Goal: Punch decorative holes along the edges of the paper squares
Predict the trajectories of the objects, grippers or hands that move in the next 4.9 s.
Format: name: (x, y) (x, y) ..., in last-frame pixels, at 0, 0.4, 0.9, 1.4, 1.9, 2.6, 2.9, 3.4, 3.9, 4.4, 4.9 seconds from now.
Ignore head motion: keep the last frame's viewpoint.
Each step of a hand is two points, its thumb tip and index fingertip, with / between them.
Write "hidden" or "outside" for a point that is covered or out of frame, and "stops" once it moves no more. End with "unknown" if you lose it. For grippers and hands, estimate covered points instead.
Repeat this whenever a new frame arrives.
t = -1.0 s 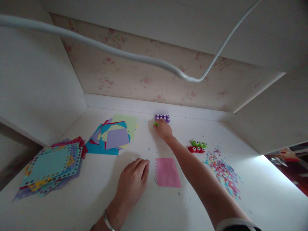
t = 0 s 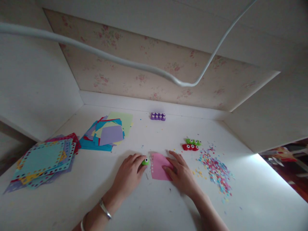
green craft punch: (145, 162) (150, 162) (152, 164) (153, 165) (153, 168) (153, 163) stops
left hand: (144, 165)/(148, 158) (145, 166)/(148, 159) (147, 167)/(150, 160) (149, 169)/(152, 162) (149, 173)/(152, 167) (150, 168)/(153, 165) (151, 167)/(152, 165) (151, 168)/(152, 166) (150, 169)/(152, 166) (150, 168)/(152, 166) (152, 169)/(153, 163)
right hand: (166, 167)/(164, 159) (171, 160)/(175, 148) (171, 159)/(174, 149) (168, 160)/(172, 149) (164, 172)/(161, 160) stops

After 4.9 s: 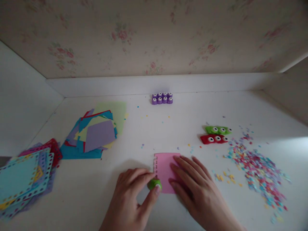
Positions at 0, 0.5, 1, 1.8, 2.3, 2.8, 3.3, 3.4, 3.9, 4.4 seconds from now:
pink paper square: (168, 173) (168, 173) (168, 173) (168, 173) (168, 173) (168, 173) (168, 173) (168, 173) (168, 173) (175, 166)
green craft punch: (154, 185) (158, 188) (135, 191) (204, 154) (205, 132) stops
purple craft punch: (170, 100) (170, 100) (170, 100) (170, 100) (170, 100) (170, 100) (167, 114) (157, 137) (149, 174) (149, 175)
left hand: (155, 188)/(157, 178) (157, 184)/(156, 188) (135, 198)/(138, 187) (154, 208)/(154, 191) (145, 201)/(152, 193) (135, 189)/(143, 188) (128, 182)/(135, 179) (130, 186)/(136, 176) (147, 189)/(150, 176) (144, 186)/(147, 176)
right hand: (176, 183)/(170, 166) (177, 185)/(171, 169) (177, 187)/(172, 171) (210, 164)/(207, 153) (210, 131)/(207, 132) (171, 104)/(173, 98) (165, 117)/(165, 112) (158, 142)/(157, 133) (169, 180)/(169, 158) (182, 176)/(188, 147)

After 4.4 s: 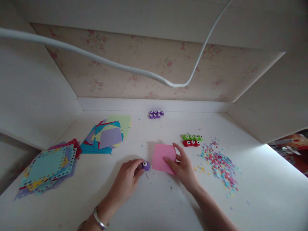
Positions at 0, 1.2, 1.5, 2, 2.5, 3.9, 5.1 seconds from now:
pink paper square: (164, 158) (159, 162) stops
purple craft punch: (146, 166) (149, 169) (149, 169) (149, 169) (149, 169) (139, 167) (179, 148)
left hand: (143, 169)/(145, 162) (147, 173)/(150, 165) (148, 172)/(150, 165) (147, 172)/(150, 165) (146, 173)/(149, 165) (140, 163)/(141, 164) (153, 173)/(154, 165)
right hand: (167, 157)/(172, 144) (160, 168)/(158, 158) (160, 167)/(158, 157) (160, 166)/(157, 157) (160, 167)/(158, 156) (161, 168)/(159, 158) (183, 148)/(180, 144)

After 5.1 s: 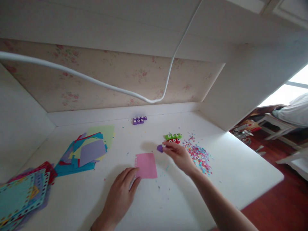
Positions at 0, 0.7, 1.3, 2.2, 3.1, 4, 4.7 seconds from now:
pink paper square: (146, 166) (146, 166) (146, 166) (146, 166) (146, 166) (148, 174) (147, 168)
purple craft punch: (160, 148) (178, 132) (174, 131) stops
purple craft punch: (142, 121) (142, 121) (142, 121) (141, 121) (141, 125) (131, 173) (133, 172)
left hand: (139, 178)/(140, 170) (138, 179)/(140, 175) (137, 179)/(141, 175) (138, 182)/(141, 174) (123, 170)/(128, 166) (130, 177)/(133, 167) (132, 175)/(132, 167)
right hand: (164, 148)/(162, 144) (179, 131)/(180, 131) (175, 127)/(175, 127) (137, 123)/(138, 119) (140, 127)/(138, 125) (148, 165)/(147, 155) (146, 167)/(148, 153)

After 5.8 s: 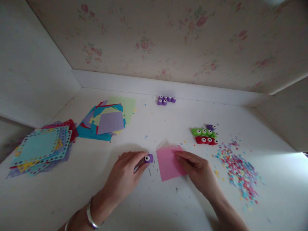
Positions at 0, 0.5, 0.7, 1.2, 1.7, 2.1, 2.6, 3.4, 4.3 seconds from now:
pink paper square: (171, 163) (168, 164) (168, 163) (168, 165) (164, 167) (161, 169) (160, 170) (160, 175) (160, 175)
purple craft punch: (149, 158) (149, 157) (148, 157) (148, 158) (149, 162) (148, 164) (148, 165) (146, 160) (130, 155)
left hand: (148, 163)/(149, 155) (146, 162)/(147, 154) (146, 162)/(147, 153) (145, 162)/(147, 154) (148, 163)/(149, 156) (148, 162)/(149, 156) (148, 159)/(149, 154) (150, 158)/(151, 154) (132, 156)/(133, 159)
right hand: (178, 157)/(173, 153) (174, 160)/(170, 155) (174, 160)/(171, 154) (173, 161)/(170, 156) (167, 168)/(166, 155) (165, 174)/(161, 160) (164, 174)/(161, 161) (164, 176)/(160, 163) (163, 181)/(161, 167)

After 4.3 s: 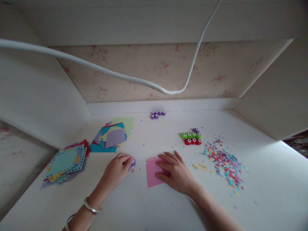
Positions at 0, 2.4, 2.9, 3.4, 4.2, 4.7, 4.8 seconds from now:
pink paper square: (156, 171) (156, 171) (156, 171) (156, 171) (161, 164) (160, 169) (160, 168)
purple craft punch: (133, 163) (190, 130) stops
purple craft punch: (156, 117) (156, 116) (156, 122) (140, 164) (143, 164) stops
right hand: (158, 175)/(156, 165) (152, 119)/(153, 115) (156, 123)/(154, 122) (144, 167)/(139, 157) (164, 162)/(163, 154) (161, 163)/(163, 156) (161, 163)/(163, 155)

